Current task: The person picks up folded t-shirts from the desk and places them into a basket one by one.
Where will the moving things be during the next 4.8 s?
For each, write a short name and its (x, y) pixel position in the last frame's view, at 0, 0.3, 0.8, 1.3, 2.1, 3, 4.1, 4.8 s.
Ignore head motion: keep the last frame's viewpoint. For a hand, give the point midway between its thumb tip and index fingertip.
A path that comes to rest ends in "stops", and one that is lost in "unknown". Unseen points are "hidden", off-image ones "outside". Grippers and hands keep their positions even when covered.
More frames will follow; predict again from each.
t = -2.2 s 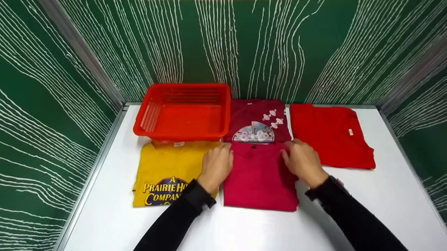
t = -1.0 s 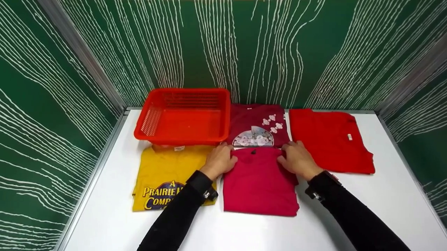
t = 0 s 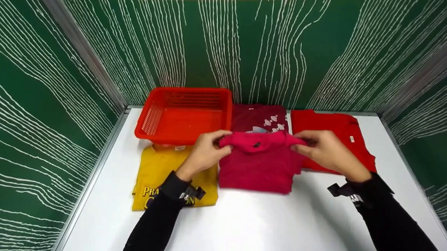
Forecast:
folded bright pink t-shirt: (258, 161) (249, 144) (209, 150) (184, 134) (179, 120) (182, 125) (185, 127) (186, 126)
left hand: (241, 142) (225, 134) (188, 130) (161, 110) (158, 91) (170, 97) (173, 110) (173, 108)
right hand: (299, 146) (295, 138) (255, 139) (228, 117) (221, 98) (221, 102) (221, 111) (224, 111)

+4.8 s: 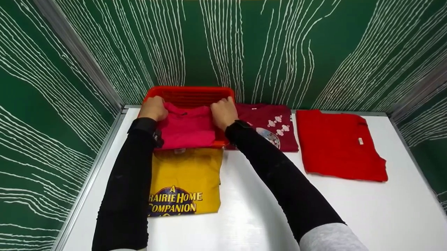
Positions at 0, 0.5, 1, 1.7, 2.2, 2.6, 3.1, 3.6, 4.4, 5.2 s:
folded yellow printed t-shirt: (182, 181) (182, 181) (182, 181) (182, 181) (182, 181) (180, 182) (180, 183) (197, 188) (246, 191) (255, 191)
left hand: (172, 109) (174, 104) (175, 94) (191, 120) (199, 155) (172, 160) (172, 162) (189, 168) (233, 175) (229, 158)
right hand: (226, 112) (226, 109) (226, 105) (209, 123) (216, 163) (212, 167) (209, 168) (226, 172) (274, 174) (290, 157)

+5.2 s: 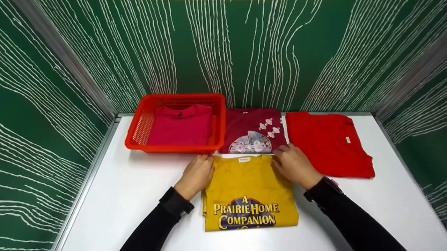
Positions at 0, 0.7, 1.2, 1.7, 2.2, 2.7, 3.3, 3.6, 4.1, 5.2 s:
folded yellow printed t-shirt: (249, 192) (249, 194) (249, 193) (244, 179) (232, 154) (191, 140) (168, 131) (171, 129) (172, 127) (177, 127)
left hand: (223, 162) (225, 168) (225, 168) (220, 158) (199, 141) (154, 124) (135, 103) (142, 99) (151, 99) (157, 114)
right hand: (281, 157) (280, 163) (283, 161) (288, 154) (285, 142) (246, 127) (216, 107) (214, 104) (215, 104) (217, 115)

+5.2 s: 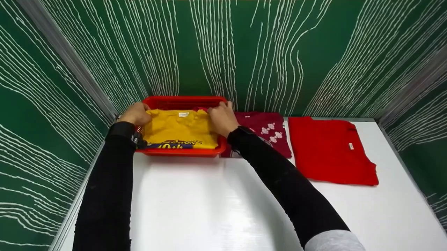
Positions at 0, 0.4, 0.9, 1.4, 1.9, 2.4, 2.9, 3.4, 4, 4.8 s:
folded maroon floral t-shirt: (263, 132) (263, 132) (263, 132) (263, 132) (263, 132) (263, 132) (263, 132) (262, 135) (261, 143) (259, 163)
left hand: (158, 116) (159, 109) (160, 101) (175, 129) (181, 140) (223, 132) (259, 158) (251, 147) (251, 150) (250, 175)
right hand: (219, 119) (223, 113) (226, 106) (209, 137) (208, 144) (239, 128) (276, 139) (275, 142) (275, 151) (279, 172)

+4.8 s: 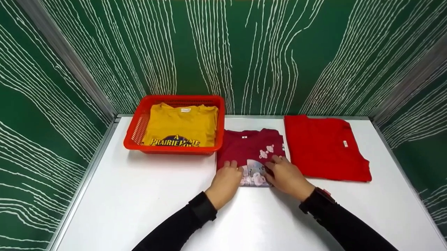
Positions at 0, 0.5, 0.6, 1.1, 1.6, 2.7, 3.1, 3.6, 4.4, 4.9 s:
folded maroon floral t-shirt: (251, 157) (250, 170) (250, 172) (251, 174) (251, 173) (257, 173) (251, 162) (232, 142) (182, 148) (169, 137)
left hand: (246, 171) (244, 187) (243, 189) (248, 158) (241, 148) (247, 153) (235, 148) (216, 133) (156, 134) (139, 113)
right hand: (275, 169) (275, 184) (275, 186) (282, 154) (277, 148) (286, 143) (289, 135) (284, 126) (226, 131) (210, 116)

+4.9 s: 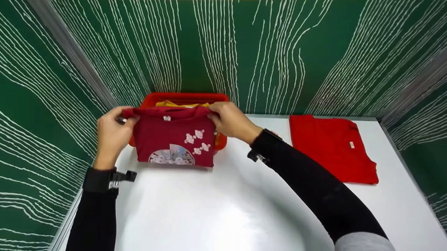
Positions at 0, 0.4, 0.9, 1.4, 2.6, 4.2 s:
folded maroon floral t-shirt: (175, 137) (175, 128) (175, 127) (183, 124) stops
left hand: (144, 111) (149, 97) (158, 98) (164, 103) (184, 130) (254, 165)
right hand: (215, 115) (216, 103) (219, 106) (221, 109) (213, 135) (316, 148)

